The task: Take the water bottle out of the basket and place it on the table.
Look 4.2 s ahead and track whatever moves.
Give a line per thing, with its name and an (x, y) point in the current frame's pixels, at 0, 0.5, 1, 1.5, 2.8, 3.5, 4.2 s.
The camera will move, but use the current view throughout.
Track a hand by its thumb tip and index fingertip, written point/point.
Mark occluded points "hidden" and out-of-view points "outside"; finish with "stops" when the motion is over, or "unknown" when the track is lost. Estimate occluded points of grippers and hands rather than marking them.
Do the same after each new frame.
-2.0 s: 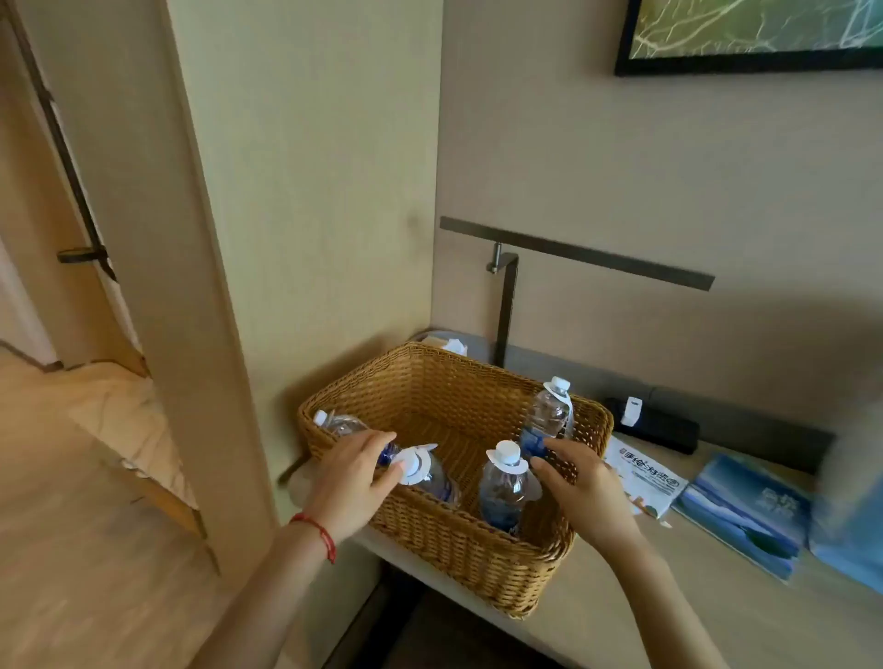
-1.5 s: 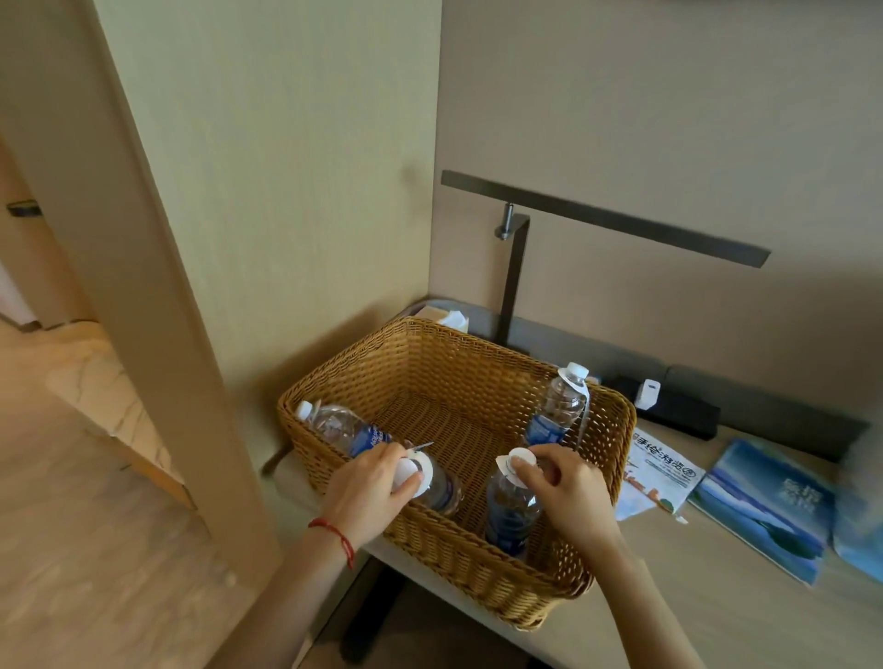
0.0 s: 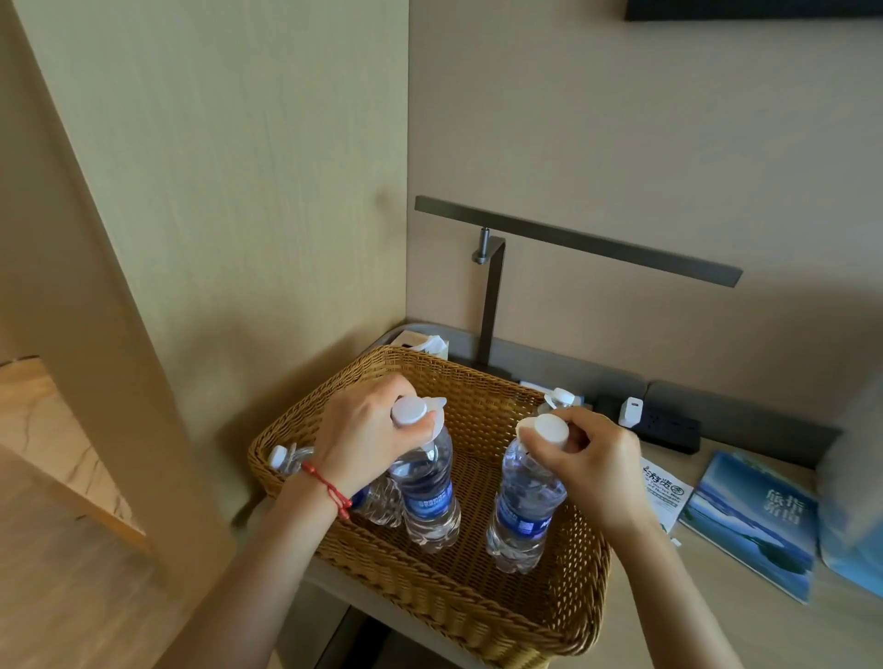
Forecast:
clear water bottle with blue label: (425, 483) (368, 487) (355, 624) outside outside outside (752, 551)
clear water bottle with blue label: (527, 499) (492, 518) (546, 561) outside outside outside (843, 575)
white paper bottle neck tag: (530, 430) (489, 441) (524, 455) (609, 665) outside outside (822, 517)
white paper bottle neck tag: (433, 410) (371, 409) (358, 480) outside outside outside hidden
left hand: (438, 408)/(408, 407) (369, 401)/(338, 406) (360, 505)/(322, 502) outside outside outside (792, 502)/(760, 489)
right hand: (524, 433)/(537, 422) (486, 448)/(499, 428) (542, 452)/(554, 447) outside outside outside (861, 528)/(882, 516)

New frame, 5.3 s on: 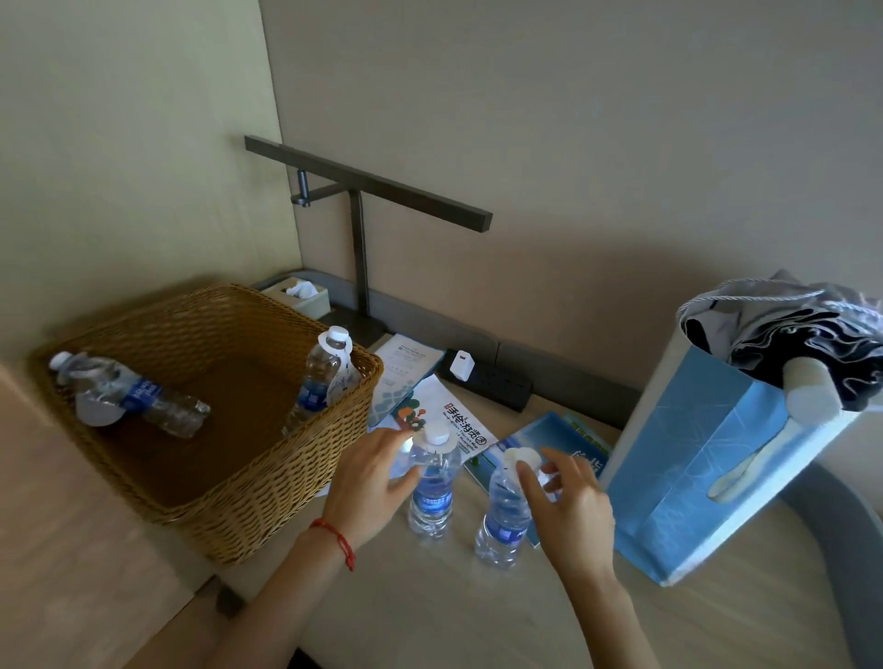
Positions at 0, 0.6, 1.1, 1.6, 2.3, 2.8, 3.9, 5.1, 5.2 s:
clear water bottle with blue label: (316, 385) (316, 385) (316, 385) (316, 385) (316, 385) (303, 382) (223, 369) (196, 378) (197, 377)
clear water bottle with blue label: (134, 395) (134, 395) (134, 395) (134, 395) (134, 395) (134, 395) (134, 395) (152, 396) (159, 401)
white paper bottle neck tag: (344, 372) (344, 372) (344, 372) (344, 372) (344, 372) (346, 348) (240, 343) (208, 351) (208, 351)
white paper bottle neck tag: (95, 406) (95, 406) (95, 406) (95, 406) (95, 406) (95, 406) (95, 406) (96, 375) (100, 379)
left hand: (422, 469)/(417, 437) (260, 590)/(236, 528) outside outside (201, 361)/(204, 331) (248, 341)/(254, 317) (161, 341)/(164, 318) (124, 353)/(106, 367) (126, 355)/(126, 370)
right hand: (516, 465)/(535, 449) (368, 561)/(387, 500) (152, 552)/(188, 491) (148, 446)/(193, 411) (293, 349)/(317, 333) (327, 331)/(345, 338) (225, 337)/(237, 320) (196, 342)/(203, 325) (197, 342)/(204, 325)

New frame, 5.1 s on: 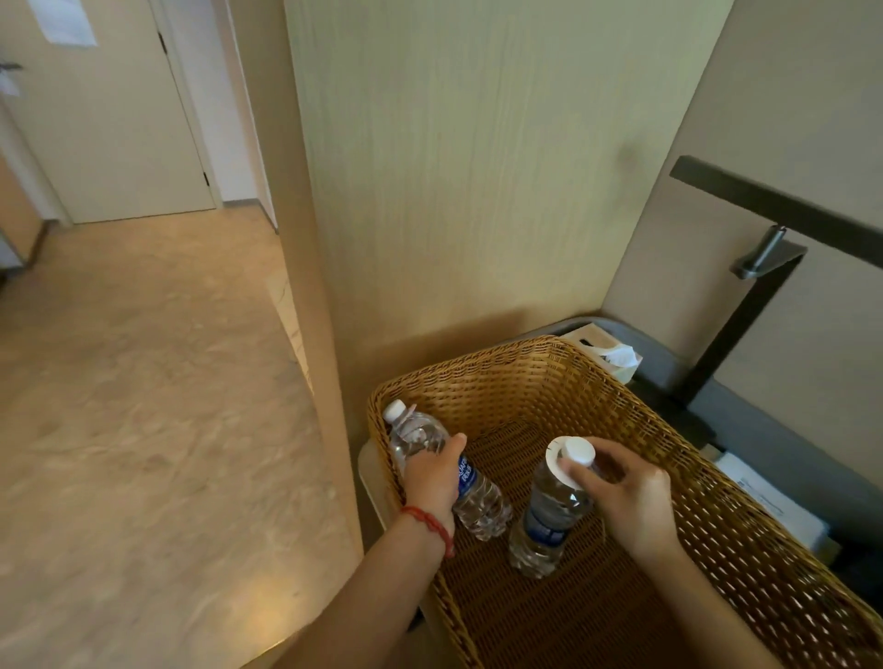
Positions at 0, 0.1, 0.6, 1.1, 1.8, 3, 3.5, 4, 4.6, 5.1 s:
clear water bottle with blue label: (552, 513) (552, 512) (553, 514) (554, 513) (558, 517) outside hidden hidden hidden hidden
clear water bottle with blue label: (457, 472) (457, 473) (453, 469) (457, 468) (477, 450) (243, 589) outside hidden hidden outside
white paper bottle neck tag: (561, 466) (561, 466) (557, 467) (560, 464) (563, 468) outside hidden hidden hidden hidden
white paper bottle neck tag: (404, 418) (403, 419) (404, 416) (414, 413) (454, 387) (123, 438) hidden hidden hidden hidden
left hand: (464, 433)/(449, 452) (465, 434)/(453, 446) (446, 418)/(416, 429) (459, 422)/(425, 429) (493, 416)/(462, 396) (205, 576)/(132, 502) unknown
right hand: (565, 463)/(574, 436) (565, 463)/(574, 436) (562, 467)/(569, 441) (566, 462)/(576, 434) (569, 468)/(580, 441) outside/(567, 571) unknown

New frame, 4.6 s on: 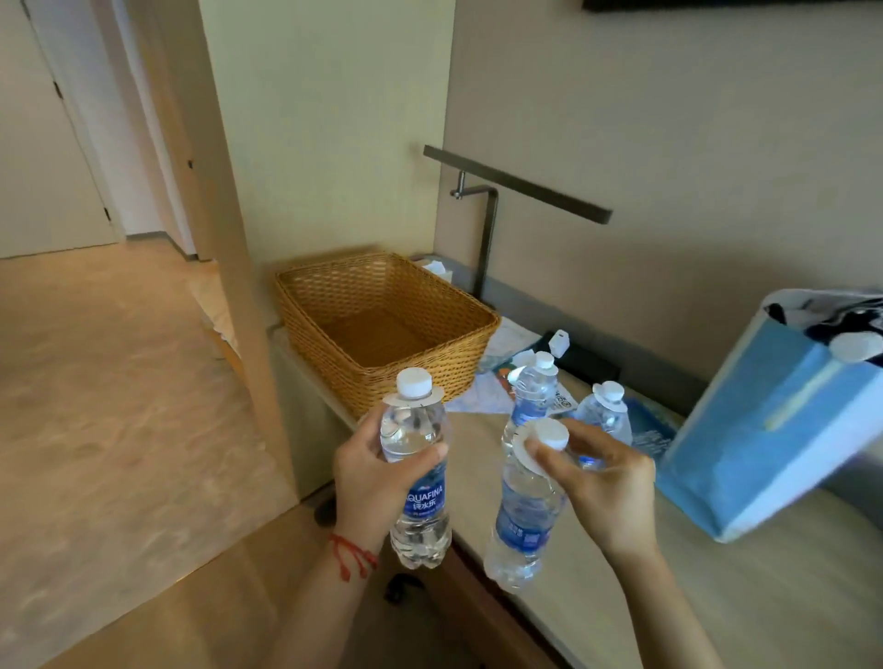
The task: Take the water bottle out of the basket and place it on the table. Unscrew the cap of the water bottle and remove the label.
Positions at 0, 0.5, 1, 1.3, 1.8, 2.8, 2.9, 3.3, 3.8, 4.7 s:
clear water bottle with blue label: (527, 510) (580, 501) (561, 493) (561, 490) (566, 494) stops
clear water bottle with blue label: (418, 476) (472, 436) (471, 425) (478, 429) (482, 435) (489, 425) stops
white paper bottle neck tag: (535, 452) (625, 476) (612, 486) (605, 482) (606, 486) (604, 510) (602, 503) (638, 526) (623, 603) (626, 610)
white paper bottle neck tag: (414, 397) (476, 391) (475, 398) (480, 406) (473, 410) stops
left hand: (446, 449)/(420, 403) (496, 435)/(477, 400) (492, 436)/(467, 400) (497, 446)/(474, 404) (494, 462)/(459, 417) (589, 504)/(567, 459) (589, 503)/(568, 459) (588, 505)/(566, 459) (588, 507)/(567, 459) (569, 425)/(573, 420)
right hand: (528, 445)/(541, 429) (586, 452)/(596, 439) (570, 457)/(581, 443) (567, 457)/(580, 439) (571, 466)/(585, 447) (593, 447)/(587, 448) (593, 441)/(587, 446) (632, 463)/(628, 472) (618, 535)/(612, 537) (641, 441)/(641, 441)

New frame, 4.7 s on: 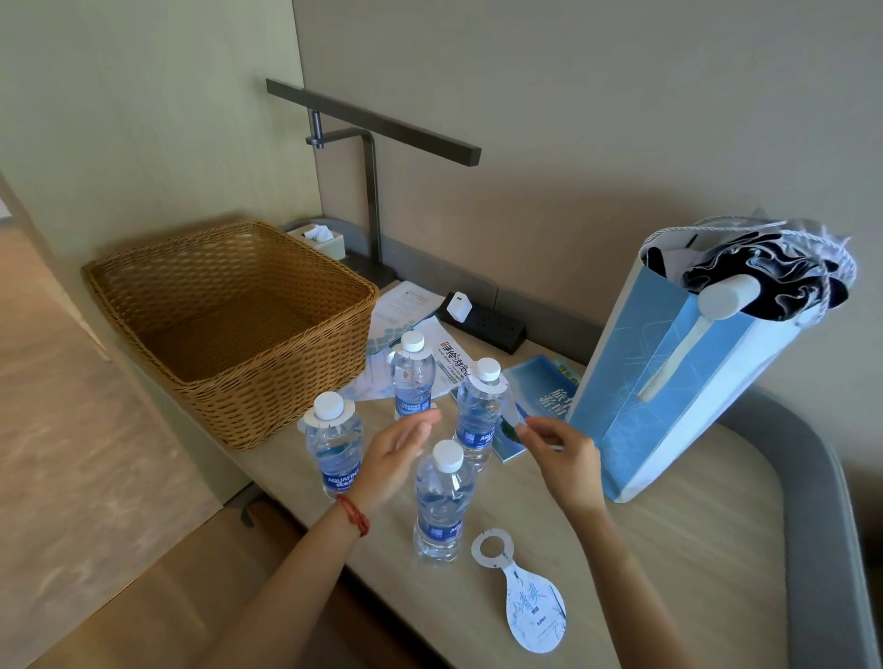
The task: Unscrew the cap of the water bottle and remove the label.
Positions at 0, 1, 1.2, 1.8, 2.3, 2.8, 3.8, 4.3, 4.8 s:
white paper bottle neck tag: (509, 401) (499, 384) (499, 383) (512, 364) (535, 463) (565, 515) (539, 512) stops
left hand: (431, 424)/(442, 412) (492, 413)/(474, 377) (489, 413)/(473, 375) (488, 413)/(474, 375) (488, 414)/(478, 375) (486, 414)/(478, 373) (404, 420)/(391, 384) (300, 460)/(281, 420) (325, 460)/(320, 426)
right hand: (519, 425)/(521, 423) (473, 395)/(476, 356) (475, 393)/(478, 354) (488, 377)/(494, 342) (510, 471)/(522, 443) (501, 512)/(514, 485) (466, 410)/(476, 376) (366, 414)/(376, 380) (343, 401)/(360, 386)

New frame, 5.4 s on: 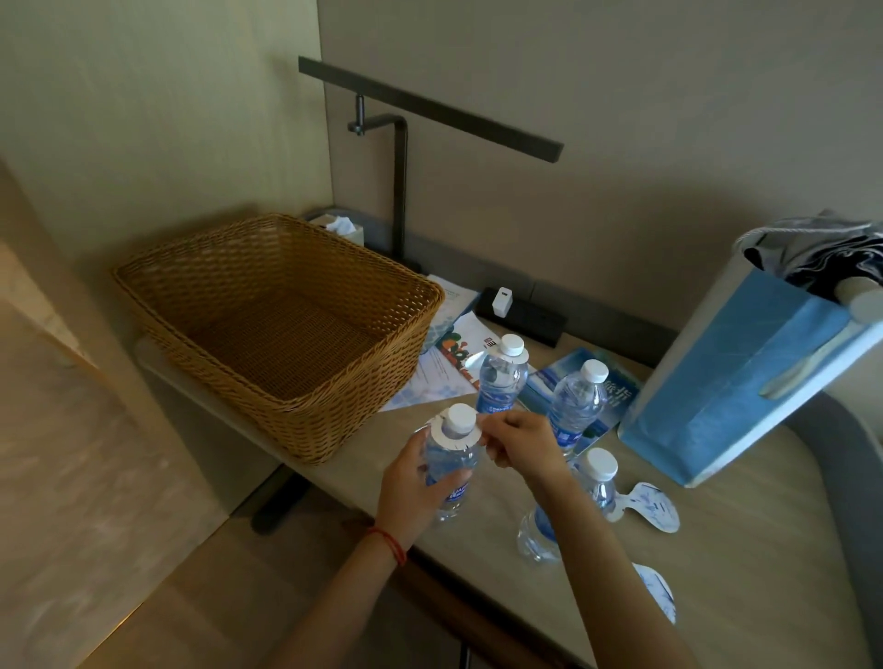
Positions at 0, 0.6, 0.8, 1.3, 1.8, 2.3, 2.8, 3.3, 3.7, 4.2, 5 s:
white paper bottle neck tag: (447, 432) (452, 425) (452, 424) (457, 412) (455, 393) (599, 401) (612, 517) (582, 535) (575, 527) stops
left hand: (467, 466)/(438, 421) (465, 465)/(437, 422) (465, 467)/(438, 426) (466, 470)/(438, 428) (467, 471)/(442, 426) (465, 473)/(443, 428) (466, 474)/(444, 427) (466, 476)/(443, 427) (454, 430)/(448, 401) (466, 372)/(463, 361) (506, 395)/(501, 358)
right hand: (479, 417)/(480, 439) (484, 407)/(476, 415) (480, 405)/(473, 416) (467, 394)/(460, 408) (484, 382)/(474, 393) (649, 407)/(638, 417) (645, 523)/(636, 533) (622, 543)/(619, 558) (635, 427)/(630, 432) (556, 339)/(551, 335) (525, 340)/(522, 353)

